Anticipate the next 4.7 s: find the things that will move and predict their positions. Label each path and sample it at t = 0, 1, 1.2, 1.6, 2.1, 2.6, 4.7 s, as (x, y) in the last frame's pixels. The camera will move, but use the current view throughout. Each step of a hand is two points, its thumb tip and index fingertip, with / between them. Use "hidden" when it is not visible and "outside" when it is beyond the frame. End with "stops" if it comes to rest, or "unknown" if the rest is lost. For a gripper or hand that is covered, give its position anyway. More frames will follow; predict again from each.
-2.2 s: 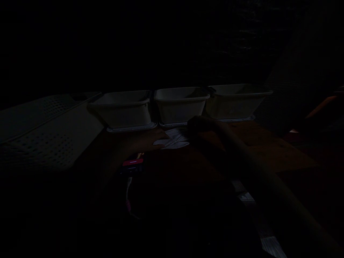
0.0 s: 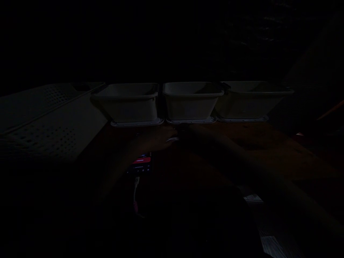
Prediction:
white fabric glove: (173, 139) (173, 135) (173, 135) (173, 133) (172, 132) (175, 129) (175, 143)
left hand: (174, 140)/(179, 138) (176, 136)/(181, 135) (175, 136)/(179, 136) (175, 134)/(180, 131) (175, 131)/(177, 127) (175, 129)/(176, 128) (177, 132)/(178, 126)

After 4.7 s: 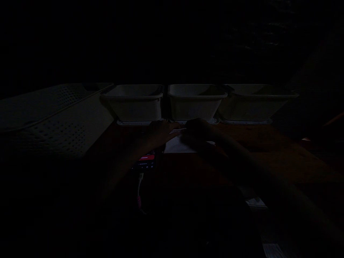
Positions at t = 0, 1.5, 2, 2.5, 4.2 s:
right hand: (182, 131)/(188, 135) (183, 133)/(182, 134) (187, 131)/(187, 131) (184, 136)/(182, 132) (194, 127)/(198, 127)

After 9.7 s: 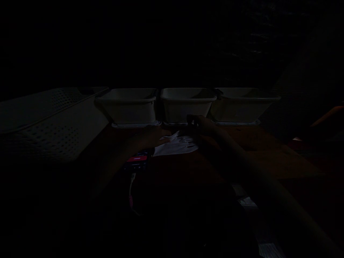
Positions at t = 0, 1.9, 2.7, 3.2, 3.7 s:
right hand: (190, 129)/(188, 125) (183, 136)/(183, 134) (190, 131)/(187, 132) (188, 132)/(188, 134) (197, 127)/(193, 129)

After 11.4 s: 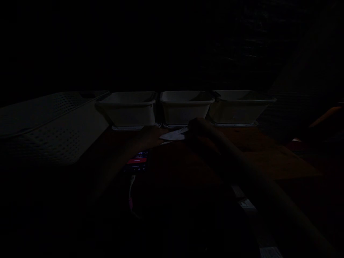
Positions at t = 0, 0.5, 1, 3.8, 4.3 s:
right hand: (192, 129)/(190, 130) (196, 127)/(196, 127) (196, 130)/(193, 127) (181, 139)/(179, 136) (182, 133)/(180, 135)

